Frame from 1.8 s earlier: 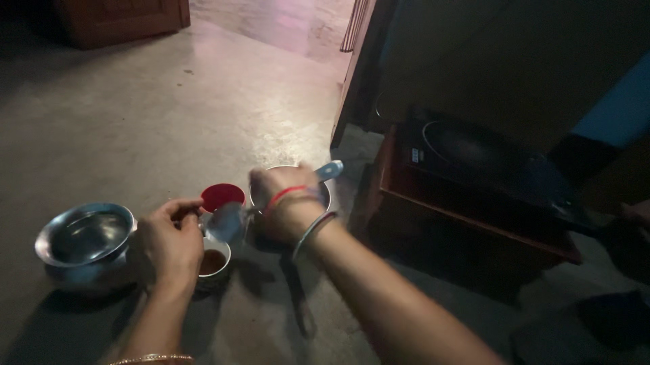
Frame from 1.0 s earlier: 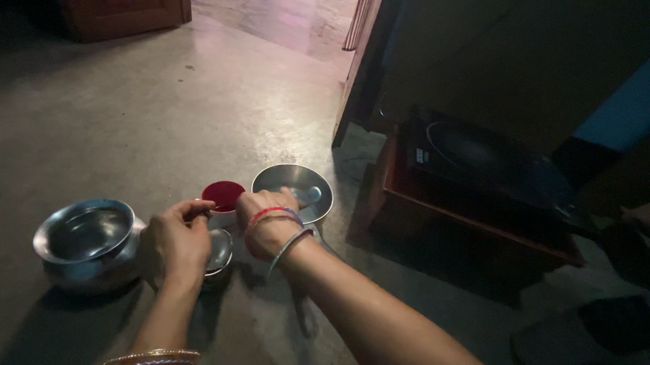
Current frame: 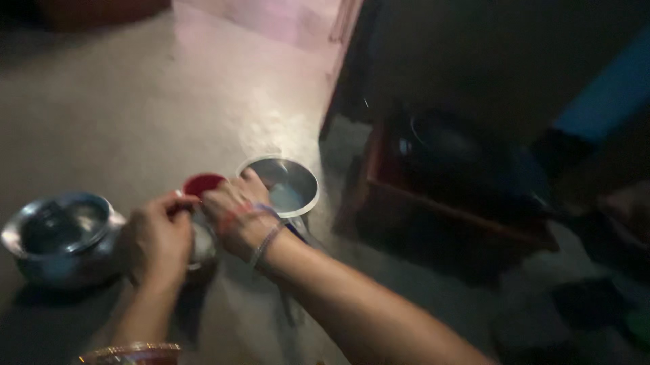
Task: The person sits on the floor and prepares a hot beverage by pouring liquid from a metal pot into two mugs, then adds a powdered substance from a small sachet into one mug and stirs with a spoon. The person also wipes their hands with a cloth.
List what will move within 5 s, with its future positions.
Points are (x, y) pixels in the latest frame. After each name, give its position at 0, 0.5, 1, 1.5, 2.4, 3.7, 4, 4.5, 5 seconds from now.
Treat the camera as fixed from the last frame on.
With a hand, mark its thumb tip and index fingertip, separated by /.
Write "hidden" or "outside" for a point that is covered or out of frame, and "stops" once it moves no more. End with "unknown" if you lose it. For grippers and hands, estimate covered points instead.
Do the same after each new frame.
steel spoon: (206, 238) (242, 216) (236, 204) (248, 217) (252, 221) (244, 214) (243, 230) (244, 214) (250, 227)
right hand: (218, 219)/(218, 220) (217, 238)/(215, 222) (202, 231)/(200, 223) (221, 227)/(224, 214) (227, 227)/(230, 215) (224, 230)/(224, 227) (229, 235)/(233, 223) (224, 228)/(223, 226) (223, 232)/(231, 219)

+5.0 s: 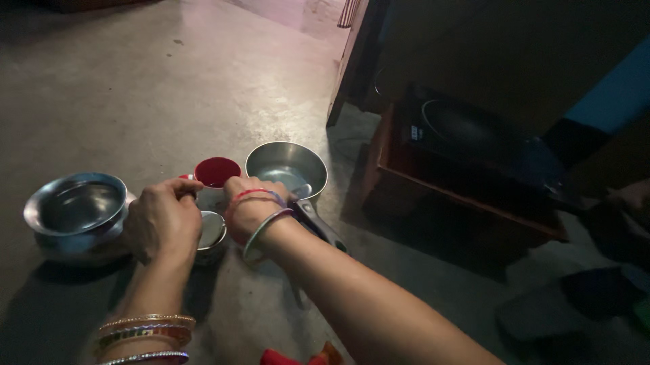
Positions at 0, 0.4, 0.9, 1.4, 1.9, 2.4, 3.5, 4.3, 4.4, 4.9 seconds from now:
steel spoon: (258, 210) (256, 198) (253, 210) (255, 196) (258, 212) (253, 200) (255, 201) (251, 198) (250, 199) (256, 197)
right hand: (231, 213)/(239, 202) (235, 210)/(233, 207) (233, 221)/(233, 207) (229, 214)/(227, 209) (240, 223)/(243, 207) (227, 214)/(226, 212) (224, 217)/(225, 210) (216, 215)/(216, 209) (208, 214)/(205, 205) (238, 211)/(235, 205)

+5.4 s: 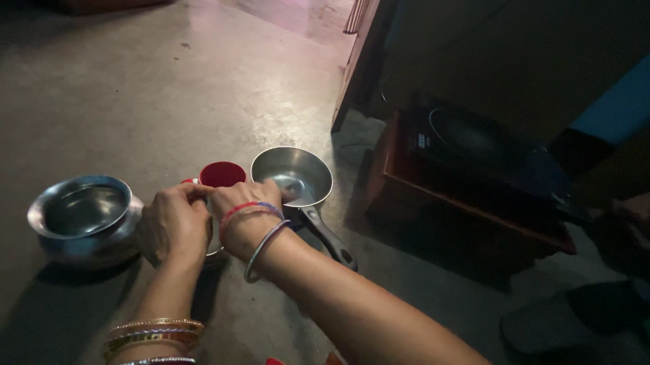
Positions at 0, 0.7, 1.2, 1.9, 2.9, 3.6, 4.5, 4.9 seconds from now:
steel spoon: (259, 210) (279, 203) (312, 211) (305, 203) (308, 206) stops
small red sachet: hidden hidden hidden hidden (259, 248) (257, 258) (270, 266) (270, 266)
left hand: (198, 200)/(207, 191) (200, 186)/(210, 178) (205, 191)/(217, 183) (221, 199)/(229, 191) (259, 250)/(259, 239) (252, 252)/(257, 237) (281, 165)/(292, 153) (318, 139)/(319, 105)
right hand: (229, 224)/(222, 208) (268, 207)/(261, 198) (301, 223)/(306, 204) (297, 215)/(298, 202) (266, 251)/(264, 243) (260, 263)/(259, 255) (305, 164)/(305, 158) (319, 151)/(321, 122)

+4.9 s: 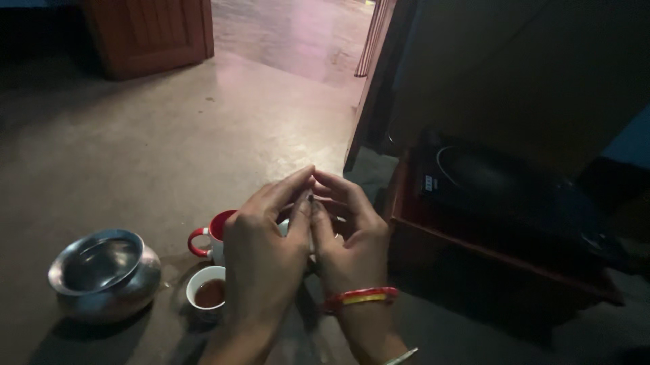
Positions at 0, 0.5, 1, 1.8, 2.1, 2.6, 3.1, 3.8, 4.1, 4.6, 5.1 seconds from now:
red and white mug: (222, 233) (222, 233) (222, 233) (222, 233) (222, 233) (222, 233) (222, 233) (224, 235) (225, 228) (229, 235) (236, 246)
left hand: (308, 195)/(308, 162) (298, 209)/(302, 144) (346, 231)/(354, 162) (321, 185)/(314, 139) (260, 230)/(254, 199) (213, 274)/(198, 236) (222, 283)/(210, 252) (225, 248)/(205, 223) (227, 244)/(213, 222) (222, 241)/(217, 227) (211, 248)/(216, 234)
right hand: (313, 204)/(315, 175) (305, 216)/(322, 151) (351, 246)/(374, 166) (307, 214)/(321, 140) (260, 249)/(260, 199) (207, 300)/(216, 245) (219, 296)/(221, 250) (232, 251)/(242, 219) (230, 246)/(244, 212) (236, 248)/(243, 241) (255, 251)/(251, 246)

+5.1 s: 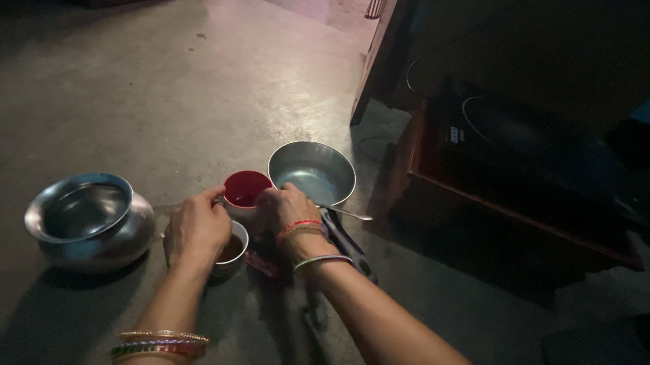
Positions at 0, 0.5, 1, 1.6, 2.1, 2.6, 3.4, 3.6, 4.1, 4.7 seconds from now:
red and white mug: (248, 201) (253, 208) (252, 209) (230, 206) (209, 207) (210, 221) (211, 210) stops
small white cup: (230, 247) (230, 247) (233, 261) (241, 264) (266, 232) (264, 229) (264, 223) stops
steel saucepan with black handle: (312, 177) (312, 177) (312, 177) (312, 177) (312, 177) (312, 177) (312, 177) (312, 177) (319, 180) (325, 183)
left hand: (218, 203)/(222, 188) (227, 215)/(224, 198) (225, 218)/(220, 215) (211, 215)/(202, 219) (197, 225)/(190, 234) (202, 240)/(197, 250) (230, 228)/(176, 187) (246, 224)/(218, 189) (265, 229)/(259, 197) (269, 232)/(258, 199)
right hand: (265, 208)/(260, 203) (273, 213)/(268, 207) (247, 277)/(250, 236) (234, 286)/(254, 230) (245, 253)/(277, 211) (249, 244)/(283, 207) (244, 246)/(278, 183) (269, 223)/(293, 172) (327, 230)/(325, 210) (332, 252)/(330, 219)

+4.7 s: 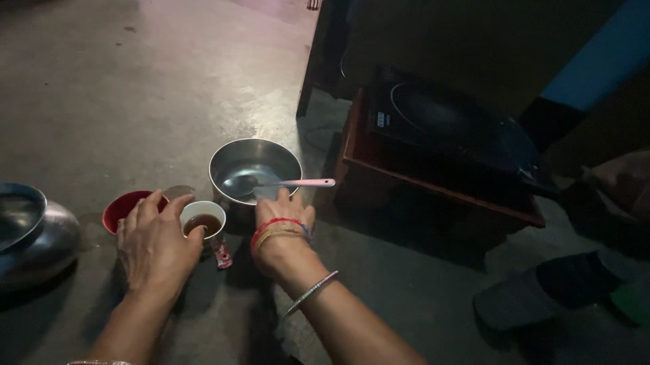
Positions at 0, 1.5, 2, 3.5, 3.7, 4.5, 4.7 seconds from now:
steel saucepan with black handle: (256, 175) (173, 168) stops
left hand: (203, 229)/(188, 196) outside outside outside outside outside outside
right hand: (268, 243)/(266, 211) (17, 238)/(18, 232) outside outside (10, 239)/(15, 230) (10, 222)/(13, 223) outside

